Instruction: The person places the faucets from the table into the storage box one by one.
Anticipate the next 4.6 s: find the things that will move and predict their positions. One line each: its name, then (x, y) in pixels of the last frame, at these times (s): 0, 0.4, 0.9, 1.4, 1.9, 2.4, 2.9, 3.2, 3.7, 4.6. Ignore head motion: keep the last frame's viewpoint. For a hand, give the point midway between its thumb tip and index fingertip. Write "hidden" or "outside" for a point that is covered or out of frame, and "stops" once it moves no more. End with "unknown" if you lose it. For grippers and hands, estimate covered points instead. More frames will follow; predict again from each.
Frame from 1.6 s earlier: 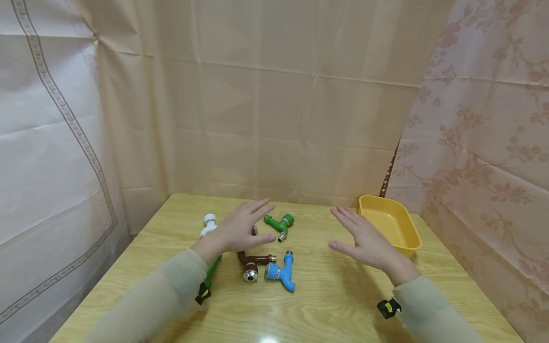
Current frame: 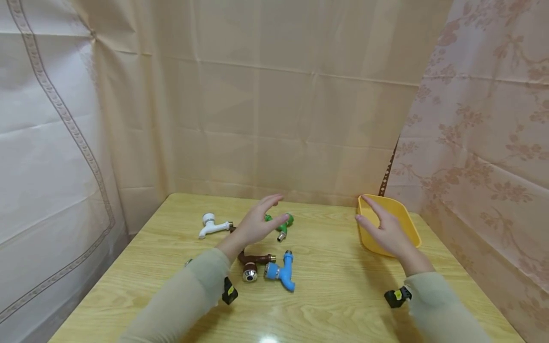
left hand: (288, 205) (290, 204) (297, 204) (303, 204) (310, 204) (316, 204) (320, 205) (323, 206) stops
right hand: (360, 206) (373, 203) (389, 200) (403, 201) (418, 207) (424, 212) (425, 224) (423, 231) (421, 233) (416, 235)

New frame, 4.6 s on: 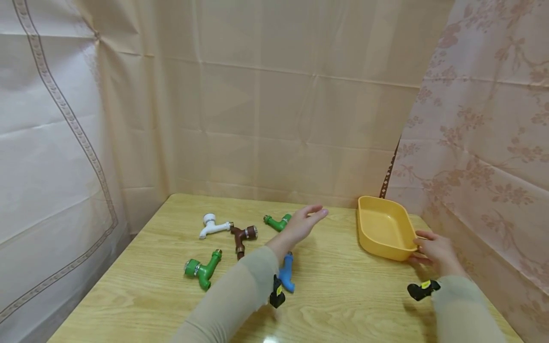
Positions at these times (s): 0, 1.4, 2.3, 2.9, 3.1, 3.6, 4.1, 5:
yellow plastic storage box: (387, 228) (363, 232) (350, 235) (344, 239) (341, 240) (336, 244) (330, 246) (324, 250)
left hand: (326, 207) (314, 207) (303, 214) (294, 218) (292, 219) (286, 224) (275, 227) (267, 229)
right hand: (417, 236) (392, 239) (379, 243) (373, 247) (370, 249) (365, 252) (360, 256) (353, 257)

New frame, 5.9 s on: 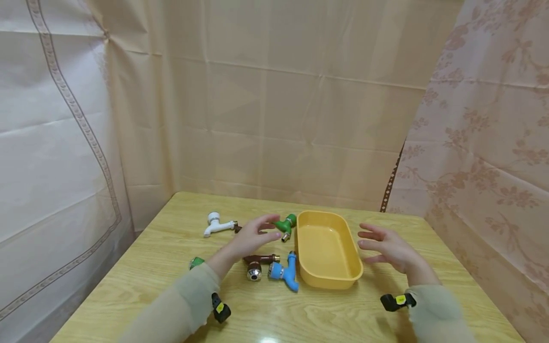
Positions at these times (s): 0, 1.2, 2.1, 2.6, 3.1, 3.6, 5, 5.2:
left hand: (282, 225) (258, 211) (230, 220) (221, 218) (215, 216) (214, 216) (219, 220) (219, 221)
right hand: (360, 233) (353, 238) stops

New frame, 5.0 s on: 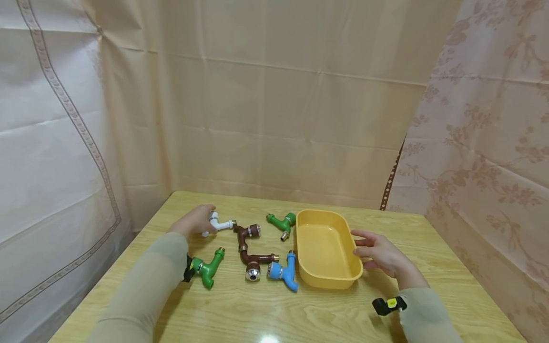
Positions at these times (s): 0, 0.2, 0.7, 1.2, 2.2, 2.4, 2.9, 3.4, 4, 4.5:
white faucet: (217, 225) (217, 224) (217, 224) (218, 224) (219, 211) (220, 210) (225, 204) (230, 200) (238, 200) (249, 204)
left hand: (217, 219) (217, 220) (217, 220) (217, 220) (217, 209) (219, 207) (226, 202) (231, 196) (240, 197) (251, 199)

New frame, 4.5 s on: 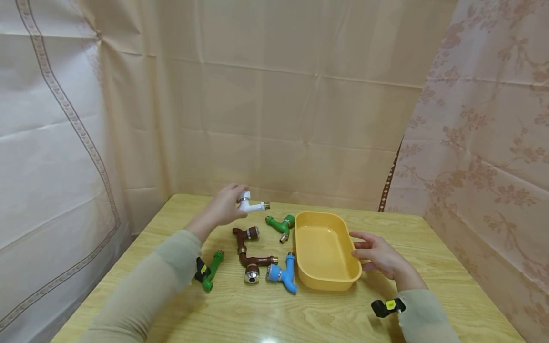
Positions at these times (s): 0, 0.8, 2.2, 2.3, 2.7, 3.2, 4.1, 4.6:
white faucet: (248, 206) (269, 212) (309, 229) (312, 230) (320, 237) (327, 252) (327, 269) (325, 268)
left hand: (250, 201) (270, 207) (309, 222) (312, 223) (322, 232) (328, 247) (329, 258) (328, 251)

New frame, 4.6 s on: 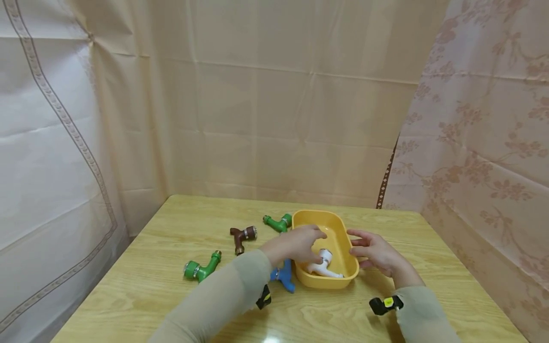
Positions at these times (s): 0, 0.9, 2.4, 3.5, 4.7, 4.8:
left hand: (326, 249) (308, 241) (252, 230) (218, 250) (201, 271) (201, 272)

